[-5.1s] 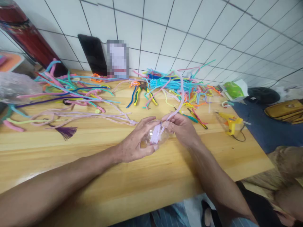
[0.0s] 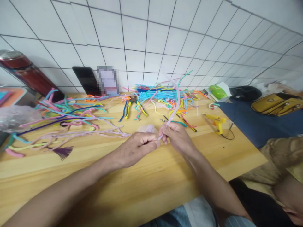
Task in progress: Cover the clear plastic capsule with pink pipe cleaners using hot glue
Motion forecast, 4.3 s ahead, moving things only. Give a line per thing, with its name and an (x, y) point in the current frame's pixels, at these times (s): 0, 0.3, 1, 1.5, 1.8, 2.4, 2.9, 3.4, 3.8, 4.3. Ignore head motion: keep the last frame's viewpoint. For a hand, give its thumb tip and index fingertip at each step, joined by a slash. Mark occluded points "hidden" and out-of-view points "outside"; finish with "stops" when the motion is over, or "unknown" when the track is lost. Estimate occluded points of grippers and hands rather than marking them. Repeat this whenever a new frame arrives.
clear plastic capsule partly covered in pink: (147, 131) (147, 131) (149, 136) (149, 138) (149, 141) (149, 142) (150, 143) (150, 144) stops
long pale pink pipe cleaner: (178, 100) (175, 101) (180, 100) (171, 103) (170, 104) (173, 105) (174, 106) (167, 108) (162, 109) (160, 112)
left hand: (157, 143)/(146, 150) (158, 143)/(148, 152) (151, 138)/(151, 120) (152, 148)/(155, 127) (150, 151)/(154, 129) (147, 144)/(154, 131) (148, 143)/(153, 133) (148, 144)/(152, 134) (147, 143)/(152, 133) (147, 146)/(152, 136)
right hand: (159, 125)/(159, 136) (163, 124)/(162, 134) (159, 120)/(158, 123) (157, 121)/(155, 124) (153, 124)/(152, 128) (153, 126)/(154, 131) (153, 127)/(153, 129) (152, 130)/(151, 129) (148, 141)/(150, 132) (151, 139)/(151, 134)

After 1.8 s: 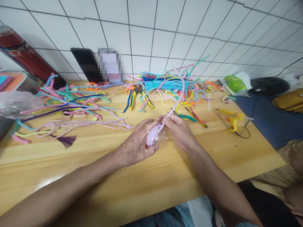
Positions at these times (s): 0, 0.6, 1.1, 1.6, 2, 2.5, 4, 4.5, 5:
clear plastic capsule partly covered in pink: (155, 136) (156, 137) (157, 138) (157, 139) (154, 139) stops
long pale pink pipe cleaner: (183, 94) (187, 95) (188, 96) (179, 99) (173, 101) (170, 104) (171, 104) (176, 101) (173, 104)
left hand: (156, 146)/(161, 123) (153, 139)/(161, 125) (155, 138)/(161, 127) (154, 138)/(159, 128) (154, 138)/(159, 128) (153, 141)/(160, 130) (155, 146)/(158, 126) (154, 148)/(159, 130) (153, 147)/(157, 130)
right hand: (162, 118)/(160, 121) (161, 120)/(161, 124) (160, 120)/(160, 123) (159, 124)/(158, 123) (155, 135)/(157, 126) (157, 133)/(158, 128) (155, 139)/(157, 128) (159, 134)/(160, 131) (157, 134)/(159, 130)

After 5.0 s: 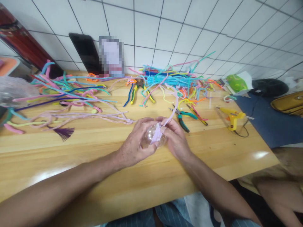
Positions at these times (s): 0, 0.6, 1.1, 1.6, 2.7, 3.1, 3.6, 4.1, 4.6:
long pale pink pipe cleaner: (177, 99) (175, 100) (169, 105) (170, 106) (182, 106) (179, 104) (173, 104) (170, 106) (184, 105)
right hand: (159, 129)/(161, 125) (158, 130)/(159, 125) (158, 130)/(159, 127) (158, 128)/(160, 127) (165, 125)/(164, 125) (162, 125)/(161, 124) (160, 125)/(159, 124) (160, 127)/(160, 126) (158, 130)/(161, 130)

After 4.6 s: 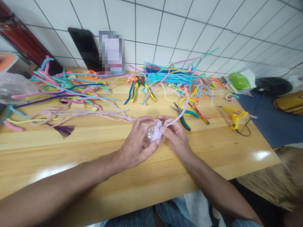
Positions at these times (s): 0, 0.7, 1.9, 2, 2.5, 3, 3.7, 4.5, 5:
clear plastic capsule partly covered in pink: (155, 133) (153, 134) (154, 133) (154, 134) (155, 135) (155, 133) (157, 138) stops
long pale pink pipe cleaner: (187, 103) (181, 100) (173, 102) (173, 102) (174, 103) (173, 103) (165, 102) (170, 103) (165, 102)
left hand: (157, 139)/(161, 125) (157, 134)/(157, 126) (153, 139)/(162, 125) (152, 140)/(162, 125) (156, 143)/(163, 126) (155, 141)/(162, 125) (156, 145)/(166, 134) (157, 146)/(168, 133) (154, 145)/(169, 134)
right hand: (159, 128)/(163, 129) (157, 129)/(161, 128) (157, 126)/(158, 121) (157, 127)/(158, 121) (158, 128)/(159, 124) (159, 127)/(159, 124) (161, 123)/(160, 126) (161, 124)/(160, 123) (161, 122)/(161, 123)

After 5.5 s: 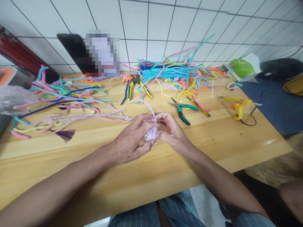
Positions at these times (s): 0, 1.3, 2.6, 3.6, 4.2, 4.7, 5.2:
clear plastic capsule partly covered in pink: (151, 134) (152, 133) (151, 133) (150, 132) (150, 131) (147, 127) (146, 126)
long pale pink pipe cleaner: (144, 103) (143, 104) (143, 104) (146, 103) (145, 101) (146, 97) (147, 96)
left hand: (150, 140)/(161, 128) (151, 140)/(162, 127) (152, 140)/(161, 127) (151, 138)/(160, 124) (150, 136)/(158, 123) (147, 124)/(152, 115) (147, 123)/(152, 114)
right hand: (155, 133)/(155, 120) (154, 133)/(154, 120) (154, 133)/(154, 119) (159, 130)/(165, 136) (161, 125)/(167, 130) (204, 106)/(203, 108) (200, 106)/(198, 104)

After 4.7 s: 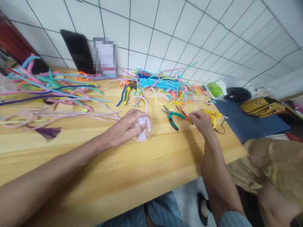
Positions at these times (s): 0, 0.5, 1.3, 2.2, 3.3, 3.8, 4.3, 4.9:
clear plastic capsule partly covered in pink: (143, 128) (142, 128) (143, 129) (144, 129) (143, 128) (142, 127) (138, 121) (136, 116)
long pale pink pipe cleaner: (145, 101) (146, 101) (147, 102) (146, 102) (146, 101) (146, 99) (141, 96) (138, 92)
green-handled pliers: (171, 116) (171, 116) (171, 116) (170, 118) (164, 105) stops
yellow hot glue gun: (214, 116) (214, 116) (214, 116) (214, 116) (214, 116) (214, 116) (213, 114) (169, 115)
yellow and black utility knife: (187, 118) (187, 118) (187, 118) (187, 118) (182, 112) (183, 109) stops
short red pipe cleaner: (185, 113) (185, 111) (189, 100) stops
left hand: (144, 126)/(148, 118) (144, 125)/(148, 117) (144, 127)/(149, 119) (144, 126)/(149, 118) (144, 126)/(148, 119) (143, 125)/(147, 117) (139, 120)/(144, 111) (135, 113)/(140, 106)
right hand: (189, 115)/(188, 117) (186, 115)/(184, 114) (192, 100)/(192, 99) (169, 124)/(172, 115) (185, 114)/(184, 112) (195, 115)/(197, 120) (204, 113)/(210, 120) (167, 125)/(167, 126)

